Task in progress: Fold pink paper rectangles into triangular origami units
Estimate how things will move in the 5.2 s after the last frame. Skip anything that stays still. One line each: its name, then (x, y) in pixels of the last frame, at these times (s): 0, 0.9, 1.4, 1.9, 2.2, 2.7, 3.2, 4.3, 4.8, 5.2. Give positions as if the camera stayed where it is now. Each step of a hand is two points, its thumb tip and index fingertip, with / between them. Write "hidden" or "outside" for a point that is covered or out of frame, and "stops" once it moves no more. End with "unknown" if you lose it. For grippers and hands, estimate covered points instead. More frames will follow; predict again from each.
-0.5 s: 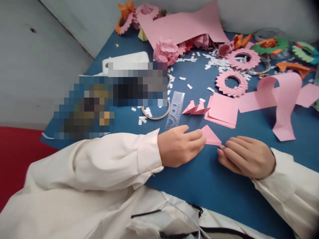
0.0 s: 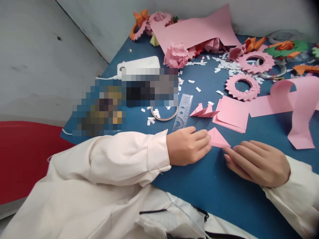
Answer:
left hand: (206, 152)/(209, 145) (206, 150)/(212, 143) (206, 150)/(215, 144) (207, 151)/(215, 145) (208, 152)/(216, 147) (207, 151)/(214, 145) (206, 150)/(216, 144) (204, 147)/(206, 144) (205, 148)/(212, 146) (208, 149)/(209, 146)
right hand: (224, 156)/(225, 152) (224, 154)/(225, 148) (224, 155)/(223, 147) (223, 155)/(225, 147) (223, 157)/(226, 149) (222, 157)/(224, 148) (221, 157)/(218, 147) (223, 153)/(230, 155) (220, 159)/(216, 149) (220, 158)/(216, 148)

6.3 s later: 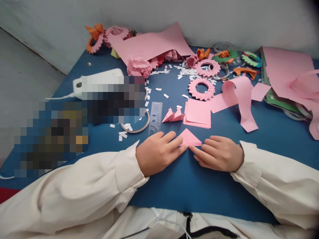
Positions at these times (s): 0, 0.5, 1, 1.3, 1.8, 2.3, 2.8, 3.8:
white power bank: (99, 82) (99, 82) (99, 82) (99, 82) (99, 82) (99, 82) (98, 84) (106, 78)
left hand: (179, 150)/(186, 146) (175, 149)/(169, 155) (175, 150)/(170, 154) (176, 150)/(169, 154) (172, 141)/(170, 141) unknown
right hand: (195, 156)/(191, 148) (197, 152)/(210, 156) (197, 151)/(210, 156) (197, 151)/(211, 156) stops

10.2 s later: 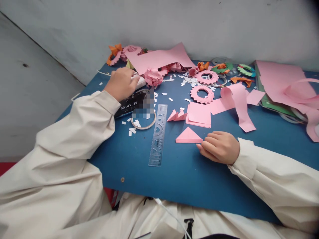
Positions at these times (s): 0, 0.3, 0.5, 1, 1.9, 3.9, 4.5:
white power bank: (133, 84) (131, 84) (131, 84) (130, 83) (126, 84) stops
white charging cable: (103, 73) (101, 73) (101, 73) (103, 73) (124, 71) (115, 125) (107, 198)
left hand: (140, 79)/(137, 76) (135, 80)/(131, 76) (132, 80)/(130, 76) (127, 83)/(128, 78) (117, 77)/(118, 78) (33, 147)/(40, 141) (55, 98)/(76, 81)
right hand: (197, 147)/(209, 150) (198, 146)/(210, 150) (198, 146)/(210, 150) (197, 142)/(197, 141) (198, 143)/(193, 138) outside/(128, 9) (84, 87)/(86, 102)

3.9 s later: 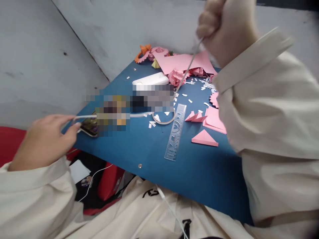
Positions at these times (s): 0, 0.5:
white charging cable: (145, 115) (143, 173)
left hand: (77, 122)/(79, 118) (123, 83)/(141, 73)
right hand: outside/(187, 20) (138, 78)/(137, 90)

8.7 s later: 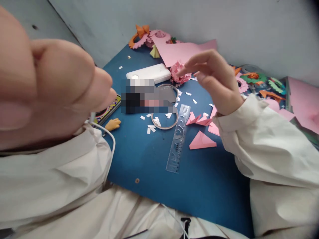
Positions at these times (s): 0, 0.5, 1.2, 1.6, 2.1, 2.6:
pink folded paper triangle: (201, 141) (205, 144) (207, 146) (208, 150) stops
white charging cable: hidden hidden (153, 130) (162, 164) (155, 154) (156, 184)
right hand: (198, 80)/(187, 69) outside/(274, 160) (217, 157)/(214, 145) (216, 158)/(216, 155) stops

